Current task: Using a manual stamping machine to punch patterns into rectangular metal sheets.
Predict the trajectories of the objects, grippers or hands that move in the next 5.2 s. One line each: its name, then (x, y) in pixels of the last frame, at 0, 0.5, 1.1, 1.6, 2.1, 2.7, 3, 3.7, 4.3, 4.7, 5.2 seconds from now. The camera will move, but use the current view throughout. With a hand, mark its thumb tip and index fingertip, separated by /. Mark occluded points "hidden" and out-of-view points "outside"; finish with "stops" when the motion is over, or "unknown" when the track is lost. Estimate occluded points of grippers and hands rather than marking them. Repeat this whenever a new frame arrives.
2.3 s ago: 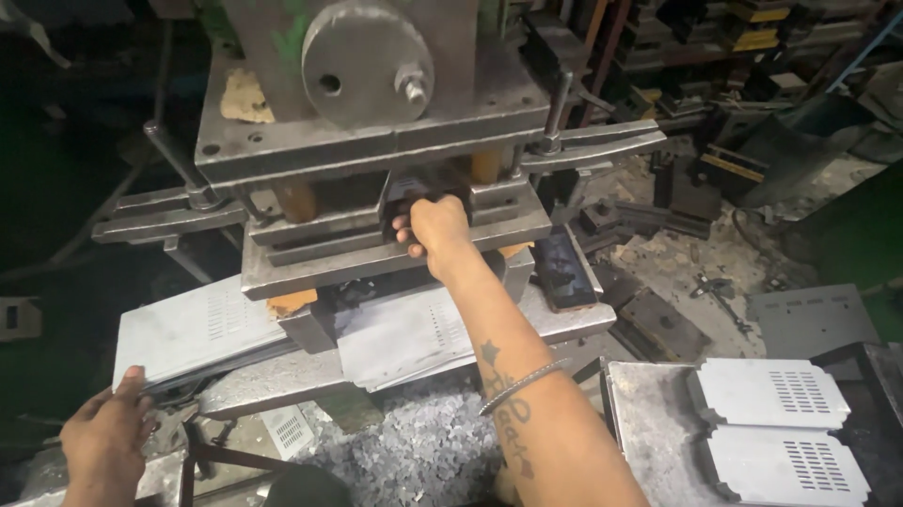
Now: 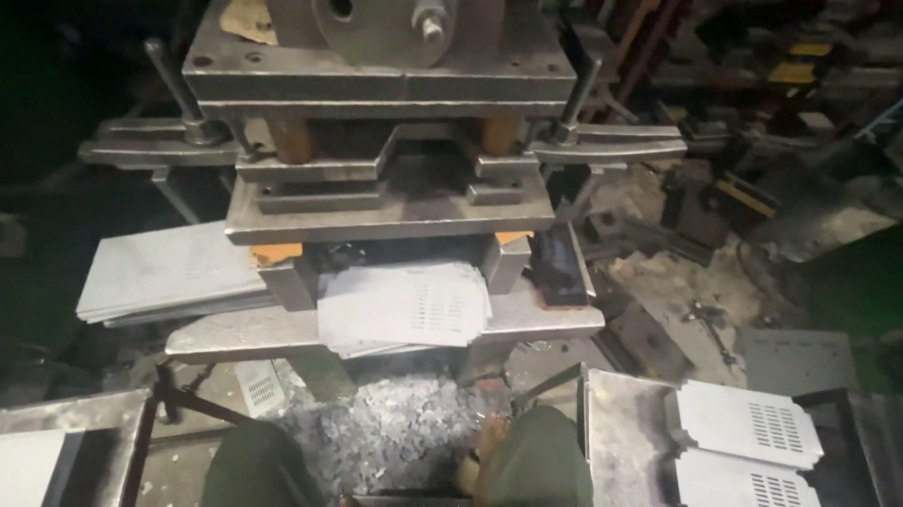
slotted metal sheet: (169, 269) (169, 269) (169, 269) (169, 269) (160, 309) (404, 242) (425, 180) (435, 173) (430, 172) (401, 310) (398, 332)
slotted metal sheet: hidden hidden hidden hidden (118, 297) (118, 297) (118, 297) (118, 297) (146, 304) (198, 297) (345, 277)

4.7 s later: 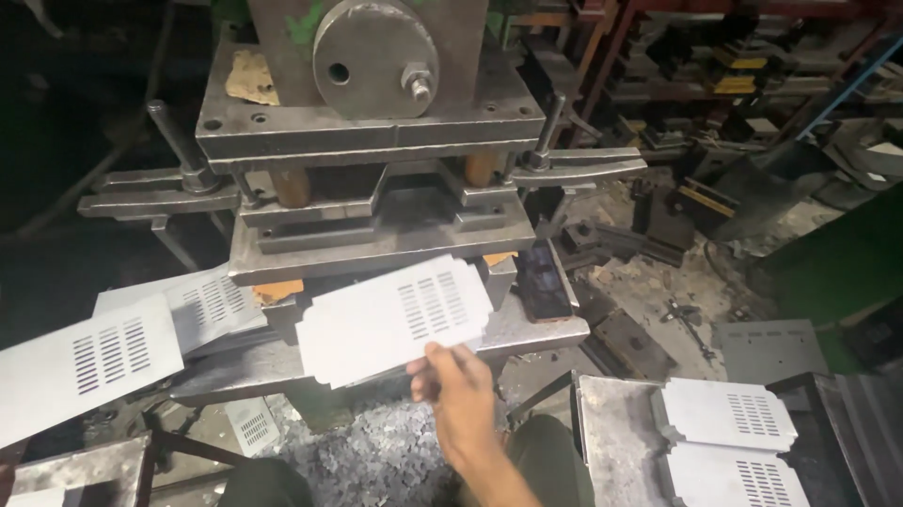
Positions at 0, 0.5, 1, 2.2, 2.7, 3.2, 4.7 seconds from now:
slotted metal sheet: (394, 320) (392, 340) (392, 340) (392, 340) hidden hidden hidden
slotted metal sheet: (217, 317) (360, 282) (408, 192) (412, 195) (398, 299) (389, 339) (389, 339)
slotted metal sheet: (190, 307) (190, 307) (190, 307) (156, 340) (87, 377) (404, 239) (421, 196)
slotted metal sheet: hidden hidden hidden (147, 292) (147, 292) (147, 292) (172, 339)
right hand: (433, 344)/(426, 348) (409, 349)/(400, 347) (412, 201)/(399, 206) (412, 211)/(396, 201) (438, 322)/(430, 325) (417, 272)/(399, 269) (418, 210)/(404, 204)

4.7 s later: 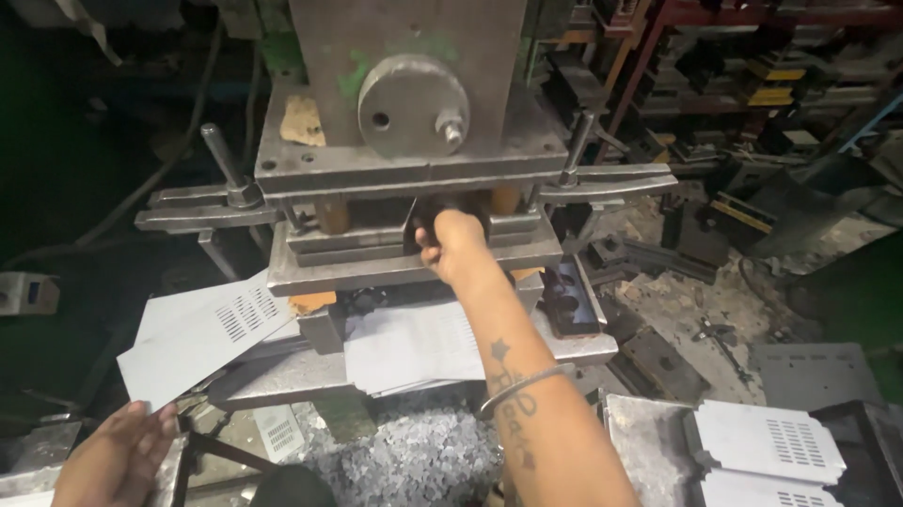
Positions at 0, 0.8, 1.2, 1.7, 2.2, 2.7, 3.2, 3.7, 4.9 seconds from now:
slotted metal sheet: (440, 208) (408, 345) (408, 345) (408, 345) (408, 345) (408, 345) (408, 345) hidden hidden
slotted metal sheet: (206, 341) (417, 281) (440, 208) (428, 211) (439, 207) (436, 209) (416, 275) (408, 349) (408, 349)
slotted metal sheet: (169, 310) (169, 310) (169, 310) (169, 310) (169, 310) (201, 332) (110, 391) (375, 284) (440, 211)
left hand: (129, 410)/(140, 412) (310, 313)/(328, 311) (299, 295)/(318, 294) (141, 337)/(126, 353) (130, 354)/(137, 359) (106, 389)/(119, 397) (63, 426)/(89, 425) (288, 327)/(302, 329) (143, 384)/(156, 398)
right hand: (438, 222)/(425, 216) (445, 326)/(428, 323) (433, 219)/(423, 229) (440, 225)/(425, 225) (440, 212)/(428, 219) (442, 223)/(427, 218) (465, 307)/(457, 310) (440, 347)/(426, 342) (441, 225)/(427, 224)

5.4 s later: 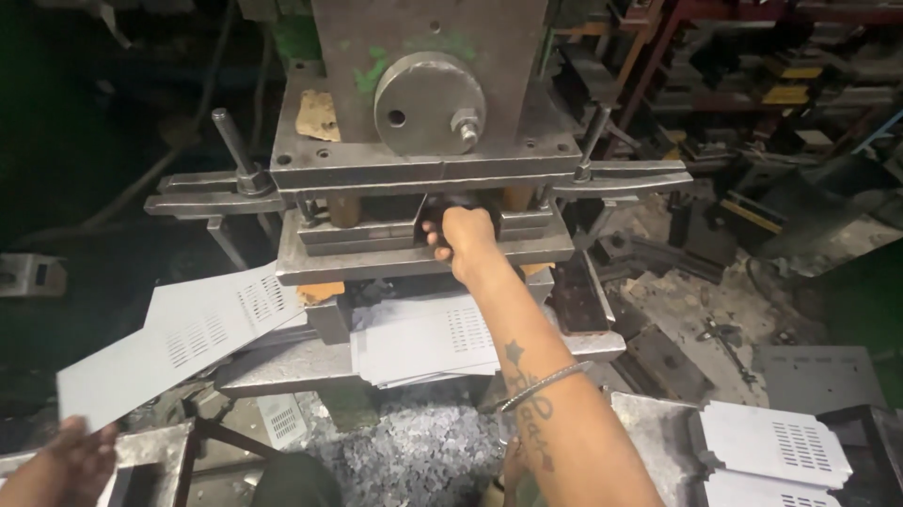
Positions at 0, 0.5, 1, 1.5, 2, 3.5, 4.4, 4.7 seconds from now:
slotted metal sheet: (449, 206) (431, 285) (417, 346) (417, 346) (417, 346) hidden hidden hidden
slotted metal sheet: (158, 359) (131, 352) (432, 244) (449, 206) (455, 207) (421, 349) stops
slotted metal sheet: (219, 293) (219, 293) (219, 293) (219, 293) (219, 293) (441, 252) (448, 208) (448, 209)
left hand: (63, 423)/(81, 429) outside/(24, 412) (351, 269)/(364, 269) (230, 385)/(251, 389) (87, 395)/(134, 406) (352, 290)/(370, 287) (108, 359)/(105, 366) (133, 353)/(136, 359)
right hand: (448, 218)/(433, 213) (470, 317)/(463, 321) (452, 262)/(433, 264) (457, 219)/(443, 213) (453, 217)/(442, 218) (447, 291)/(428, 291) (446, 231)/(433, 227) (448, 227)/(439, 224)

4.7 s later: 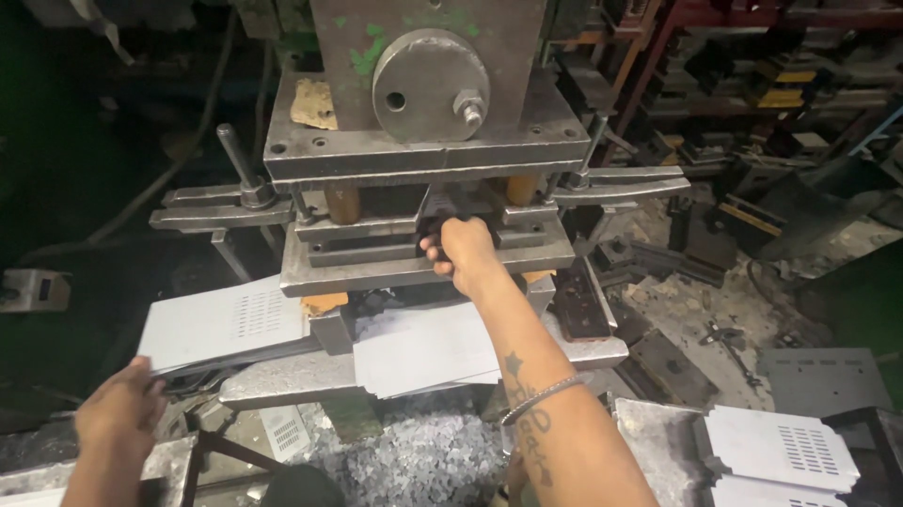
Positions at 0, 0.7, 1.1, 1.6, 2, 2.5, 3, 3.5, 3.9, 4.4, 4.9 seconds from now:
slotted metal sheet: (447, 213) (451, 212) (439, 327) (422, 352) (422, 352) (422, 352) (422, 352) hidden hidden hidden hidden
slotted metal sheet: (222, 324) (175, 380) (156, 385) (440, 249) (451, 211) (450, 210) (452, 213) (448, 306) (431, 350) stops
slotted metal sheet: hidden (224, 320) (224, 320) (224, 320) (224, 320) (224, 320) (220, 330) (161, 354) (203, 361) (225, 339) (458, 229)
left hand: (138, 361)/(141, 366) (92, 445)/(95, 455) (47, 466)/(73, 458) (350, 282)/(368, 283) (269, 360)/(279, 354) (131, 358)/(121, 372) (121, 372)/(112, 393) (48, 406)/(63, 411) (103, 428)/(118, 442) (96, 403)/(122, 409) (345, 297)/(370, 293)
right hand: (448, 230)/(438, 228) (454, 227)/(445, 215) (477, 361)/(471, 365) (446, 284)/(430, 280) (448, 215)/(434, 223) (451, 229)/(440, 226) (451, 228)/(438, 221) (487, 337)/(481, 346) (477, 381)/(458, 407) (467, 395)/(447, 414) (447, 230)/(433, 240)

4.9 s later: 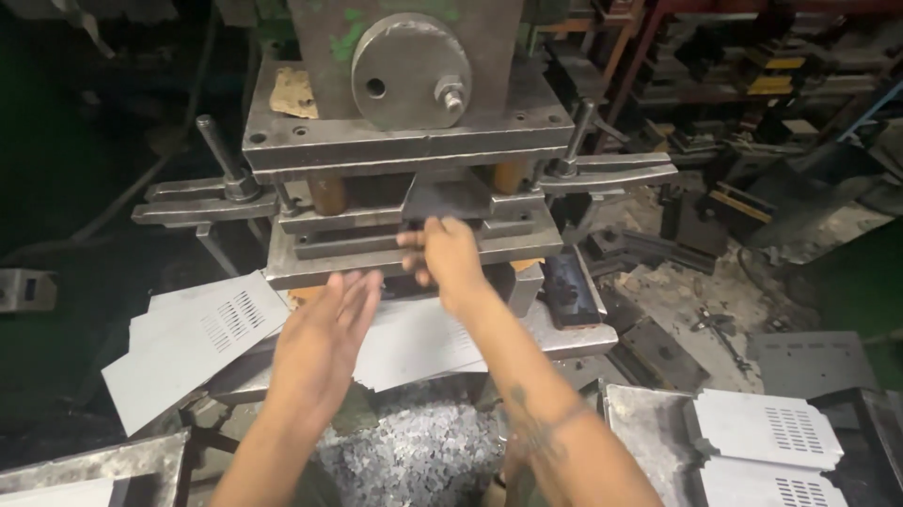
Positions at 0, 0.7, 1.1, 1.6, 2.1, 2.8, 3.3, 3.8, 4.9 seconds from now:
slotted metal sheet: (440, 214) (441, 200) (440, 205) (440, 206) (418, 344) (418, 344) (418, 344) (418, 344) hidden
slotted metal sheet: (195, 355) (195, 355) (179, 367) (154, 394) (279, 339) (435, 202) (438, 207) (437, 208) (430, 341)
slotted metal sheet: hidden hidden (165, 327) (165, 327) (165, 327) (165, 327) (165, 327) (185, 345) (242, 349)
left hand: (329, 285)/(356, 282) (99, 416)/(133, 431) (96, 434)/(107, 445) (70, 473)/(86, 469) (167, 404)/(188, 395) (284, 373)/(308, 370) (98, 433)/(133, 444) (101, 402)/(121, 408) (148, 420)/(169, 415)
right hand: (432, 218)/(419, 228) (437, 221)/(426, 214) (441, 221)/(435, 214) (445, 219)/(438, 220) (458, 371)/(446, 384) (432, 214)/(422, 222) (442, 224)/(430, 221) (441, 221)/(431, 219) (464, 369)/(453, 387)

